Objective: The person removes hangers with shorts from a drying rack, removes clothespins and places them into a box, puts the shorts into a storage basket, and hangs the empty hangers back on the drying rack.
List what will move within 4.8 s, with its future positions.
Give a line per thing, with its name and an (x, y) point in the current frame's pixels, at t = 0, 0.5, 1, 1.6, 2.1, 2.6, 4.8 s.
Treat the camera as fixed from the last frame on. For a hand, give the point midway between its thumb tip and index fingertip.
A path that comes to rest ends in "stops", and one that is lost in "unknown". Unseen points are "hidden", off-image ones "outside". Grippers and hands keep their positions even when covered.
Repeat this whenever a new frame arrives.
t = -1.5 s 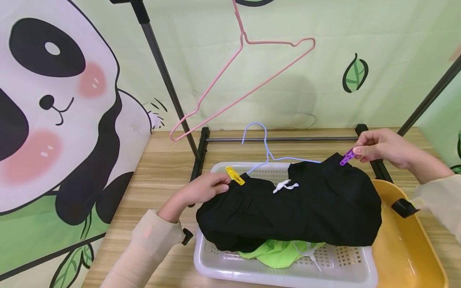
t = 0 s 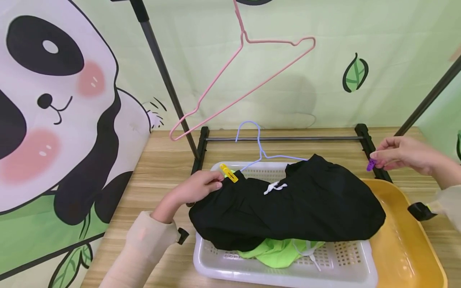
purple clothespin: (372, 164) (376, 176) (379, 189) (380, 200) (380, 208) stops
yellow clothespin: (229, 174) (222, 171) (214, 168) stops
black shorts with white drawstring: (287, 206) (283, 204) (276, 201) (271, 200) stops
light blue hanger: (262, 156) (256, 153) (248, 149) (244, 147) stops
left hand: (220, 182) (215, 180) (207, 178) stops
right hand: (360, 155) (361, 166) (361, 178) (361, 188) (358, 197) (357, 199) (360, 201)

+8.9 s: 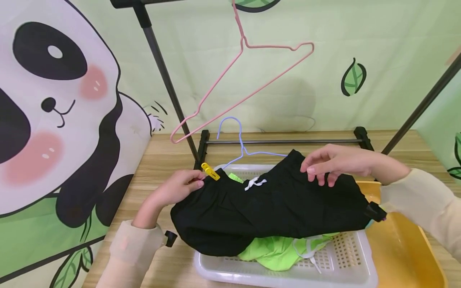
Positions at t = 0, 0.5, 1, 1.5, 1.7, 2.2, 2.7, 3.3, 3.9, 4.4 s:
right hand: (298, 170) (289, 170) (277, 169) (255, 165) (245, 160) (231, 159) (221, 162) (210, 169) stops

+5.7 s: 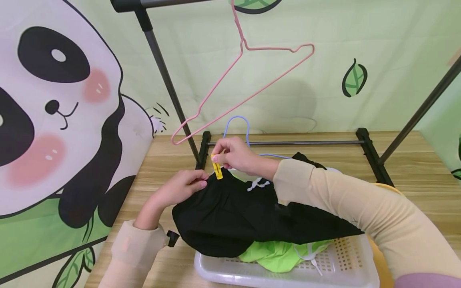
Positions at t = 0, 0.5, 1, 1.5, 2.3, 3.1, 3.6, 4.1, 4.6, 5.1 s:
yellow clothespin: (217, 167) (217, 166) (218, 155) (220, 160) (247, 168) (281, 173) (307, 180) (328, 188) (352, 194) (368, 203)
right hand: (212, 158) (213, 155) (215, 147) (216, 149) (239, 156) (271, 162) (293, 168) (311, 175) (334, 180) (349, 190)

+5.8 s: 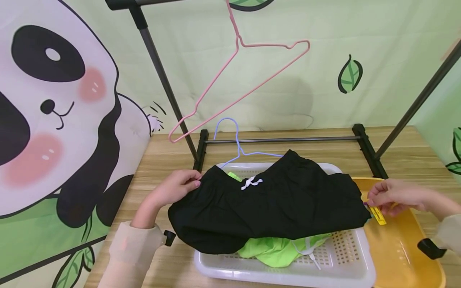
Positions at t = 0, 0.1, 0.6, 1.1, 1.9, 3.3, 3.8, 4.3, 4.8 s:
yellow clothespin: (377, 214) (379, 217) (381, 226) (379, 234) (376, 243) stops
right hand: (356, 198) (357, 201) (358, 210) (356, 217) (356, 225) (359, 213) (351, 190) (335, 166) (319, 154)

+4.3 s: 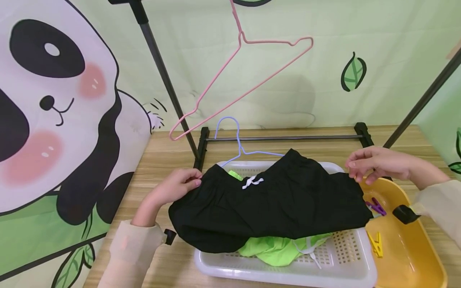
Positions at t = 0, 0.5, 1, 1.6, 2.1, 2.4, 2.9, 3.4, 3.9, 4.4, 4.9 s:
black shorts with white drawstring: (271, 203) (270, 203) (270, 203) (270, 204) (270, 204) (271, 205) (273, 207) (276, 206) (279, 204) (280, 203) (281, 199)
light blue hanger: (241, 151) (241, 151) (241, 152) (241, 151) (241, 152) (242, 152) (244, 154) (250, 150) (254, 148) (256, 146) (259, 143)
left hand: (202, 179) (201, 179) (201, 179) (201, 179) (201, 179) (201, 179) (203, 178) (208, 172) (219, 169) (226, 165) (234, 158)
right hand: (337, 166) (321, 153) (306, 142) (291, 141) (288, 151) (286, 154) (289, 160) (295, 156) (300, 153) (302, 152) (307, 149)

